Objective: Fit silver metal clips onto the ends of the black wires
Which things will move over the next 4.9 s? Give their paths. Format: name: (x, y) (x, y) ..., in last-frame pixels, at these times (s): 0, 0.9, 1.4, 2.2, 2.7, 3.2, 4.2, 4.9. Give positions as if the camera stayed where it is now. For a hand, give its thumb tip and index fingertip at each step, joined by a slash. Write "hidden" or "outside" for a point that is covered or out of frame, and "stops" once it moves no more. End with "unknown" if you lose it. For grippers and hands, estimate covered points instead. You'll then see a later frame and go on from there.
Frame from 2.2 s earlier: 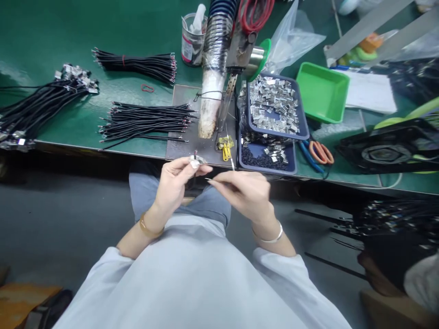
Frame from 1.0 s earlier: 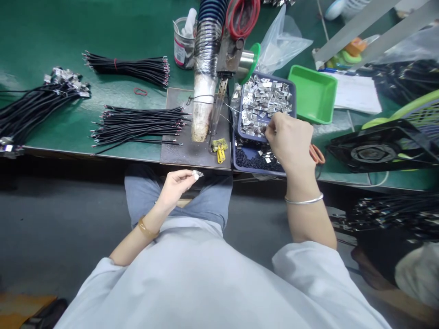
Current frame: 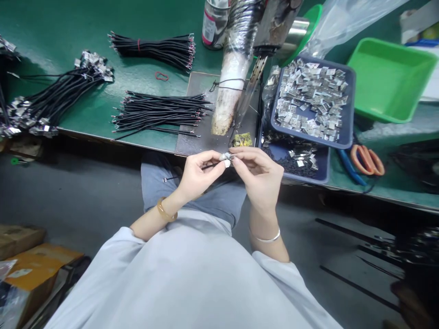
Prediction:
black wire: (187, 174) (181, 172) (201, 167) (205, 159) (206, 154) (207, 152) (208, 153) (208, 148)
silver metal clip: (227, 156) (227, 155) (233, 161) (230, 152) (231, 148) (232, 146) (231, 150) (234, 144)
thin silver solder wire: hidden hidden (244, 134) (241, 131) (241, 130) (246, 133) (259, 141) (241, 130)
left hand: (231, 163)/(228, 165) (227, 165)/(226, 173) (234, 161)/(224, 161) (232, 154)/(226, 158) (234, 153)/(229, 154) (235, 148)/(228, 154) (233, 154)/(226, 156) (229, 148)/(230, 152)
right hand: (232, 158)/(231, 159) (230, 162)/(228, 164) (239, 167)/(236, 166) (233, 161)/(233, 164) (233, 156)/(231, 161) (233, 153)/(229, 156) (273, 165)/(283, 154) (234, 151)/(234, 156)

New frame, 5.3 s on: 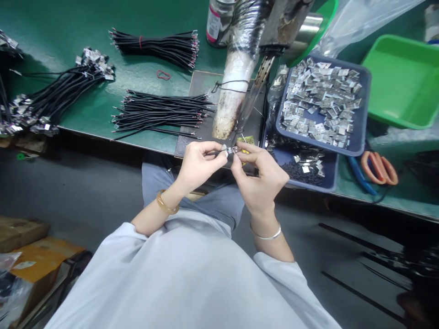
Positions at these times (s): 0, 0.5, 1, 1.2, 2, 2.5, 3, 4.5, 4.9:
black wire: (209, 154) (206, 152) (209, 153) (207, 156) (203, 164) (203, 161) (204, 156) (143, 144) (38, 76)
silver metal clip: (233, 150) (232, 149) (234, 150) (231, 154) (232, 158) (230, 157) (232, 152) (168, 134) (80, 59)
thin silver solder wire: (244, 136) (242, 133) (246, 136) (247, 138) (253, 143) (240, 137) hidden hidden (284, 111)
left hand: (227, 155)/(229, 158) (227, 154)/(229, 157) (227, 156)/(231, 156) (226, 158)/(228, 161) (226, 164)/(224, 166) (229, 160)/(225, 166) (231, 155)/(223, 164) (159, 139)/(163, 141) (81, 65)/(77, 55)
right hand: (235, 157)/(235, 163) (235, 157)/(234, 165) (234, 156)/(233, 162) (237, 158)/(236, 165) (268, 165)/(270, 157) (234, 161)/(230, 163) (236, 158)/(235, 162) unknown

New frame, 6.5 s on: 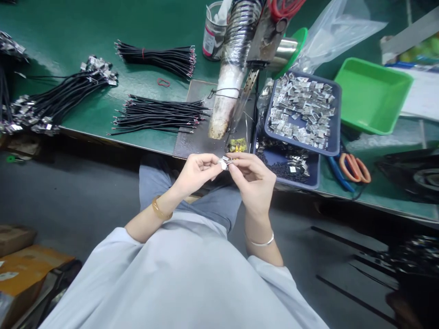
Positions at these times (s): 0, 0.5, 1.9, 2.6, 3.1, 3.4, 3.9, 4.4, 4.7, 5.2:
black wire: (203, 168) (200, 170) (203, 155) (204, 155) (205, 153) (205, 153) (205, 152) (205, 154) (204, 160) (207, 182)
silver metal clip: (226, 159) (233, 158) (225, 149) (228, 150) (228, 151) (228, 150) (228, 151) (229, 150) (229, 156) (240, 189)
left hand: (240, 167)/(220, 174) (230, 173)/(221, 172) (225, 151)/(223, 156) (223, 155)/(227, 154) (225, 154)/(227, 154) (226, 154)/(226, 155) (225, 154)/(227, 156) (223, 155)/(226, 154) (222, 160)/(225, 163) (232, 189)/(228, 195)
right hand: (229, 164)/(226, 166) (238, 164)/(233, 164) (226, 157)/(225, 163) (229, 154)/(228, 158) (230, 156)/(231, 162) (228, 154)/(229, 160) (230, 155)/(231, 162) (226, 152)/(229, 160) (234, 160)/(233, 164) (271, 154)/(269, 159)

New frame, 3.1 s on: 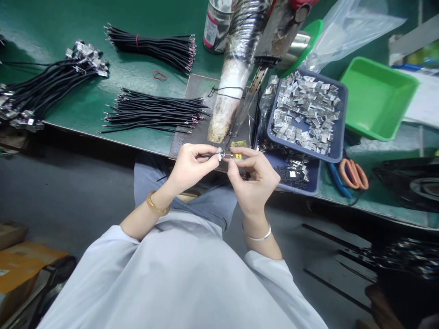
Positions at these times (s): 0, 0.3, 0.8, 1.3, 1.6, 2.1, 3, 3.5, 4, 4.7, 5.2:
black wire: (202, 156) (203, 156) (202, 155) (203, 157) (202, 163) (204, 188) (202, 176) (194, 182) (187, 184) (198, 172) (203, 161)
silver metal clip: (227, 155) (227, 154) (227, 155) (228, 154) (228, 160) (238, 198) (232, 164) (235, 166) (228, 174) (225, 168) (227, 158)
thin silver solder wire: hidden hidden hidden hidden hidden hidden (254, 131) (249, 133) (243, 135) (252, 138) (238, 137)
left hand: (224, 158)/(225, 158) (224, 159)/(225, 159) (224, 158)/(225, 160) (221, 160)/(225, 157) (220, 165)/(224, 167) (231, 197)/(225, 202) (224, 170)/(216, 173) (227, 175)/(221, 178) (223, 178)/(222, 185) (221, 171)/(219, 170) (222, 160)/(223, 164)
right hand: (229, 160)/(230, 168) (227, 158)/(228, 165) (229, 159)/(230, 167) (225, 157)/(227, 165) (233, 165)/(232, 170) (271, 158)/(269, 163) (243, 172)/(244, 173) (238, 168)/(233, 174) (229, 169)/(233, 184) (266, 175)/(268, 164) (231, 162)/(229, 167)

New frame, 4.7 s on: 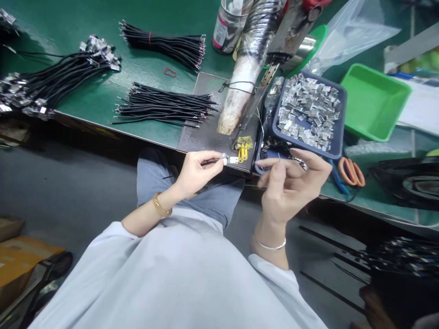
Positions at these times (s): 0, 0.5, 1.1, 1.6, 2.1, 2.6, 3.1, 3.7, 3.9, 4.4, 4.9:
black wire: (206, 164) (211, 153) (210, 149) (189, 166) (210, 155) (190, 171) (215, 188) (228, 167) (218, 163) (202, 167) (202, 165)
silver metal clip: (233, 160) (235, 150) (235, 148) (238, 168) (232, 152) hidden hidden hidden hidden hidden hidden
thin silver solder wire: (261, 130) (246, 130) (252, 131) (258, 132) (245, 131) (246, 138) (246, 143) (249, 137) (260, 138) hidden hidden
left hand: (229, 162)/(226, 162) (229, 152)/(230, 156) (228, 149)/(230, 154) (231, 167)/(234, 172) (228, 152)/(228, 157) (220, 196)/(219, 204) (217, 216)/(213, 224) (232, 170)/(226, 169) (225, 163)/(216, 163) (227, 168)/(215, 169) (229, 164)/(219, 164)
right hand: (273, 163)/(275, 154) (239, 154)/(237, 159) (238, 152)/(237, 158) (258, 156)/(258, 162) (235, 154)/(236, 160) (230, 166)/(236, 172) (221, 181)/(231, 191) (223, 173)/(226, 187) (250, 178)/(245, 180) (329, 107)/(326, 118) (316, 116)/(315, 118)

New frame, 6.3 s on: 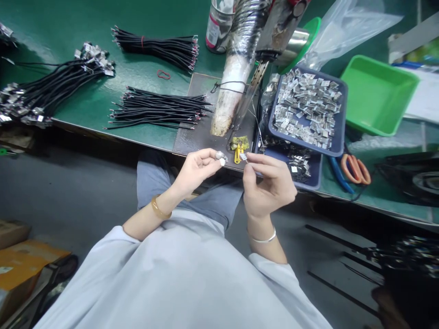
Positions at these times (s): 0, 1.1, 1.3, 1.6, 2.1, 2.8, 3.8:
black wire: (205, 164) (206, 149) (205, 150) (207, 153) (207, 150) (208, 157) (206, 159)
silver metal clip: (244, 156) (234, 141) (232, 145) (230, 149) (231, 146) (229, 154) (230, 152)
thin silver solder wire: (259, 128) (251, 129) (250, 129) (250, 129) (250, 129) (250, 129) (251, 135)
left hand: (234, 160)/(221, 164) (235, 147)/(223, 153) (234, 150)/(223, 154) (230, 153)/(224, 156) (228, 150)/(224, 153) (226, 157)/(225, 162) (220, 155)/(226, 158)
right hand: (239, 166)/(240, 167) (231, 155)/(230, 162) (229, 159)/(228, 167) (232, 157)/(231, 158) (230, 155)/(230, 157) (233, 156)/(236, 161) (231, 157)/(230, 158)

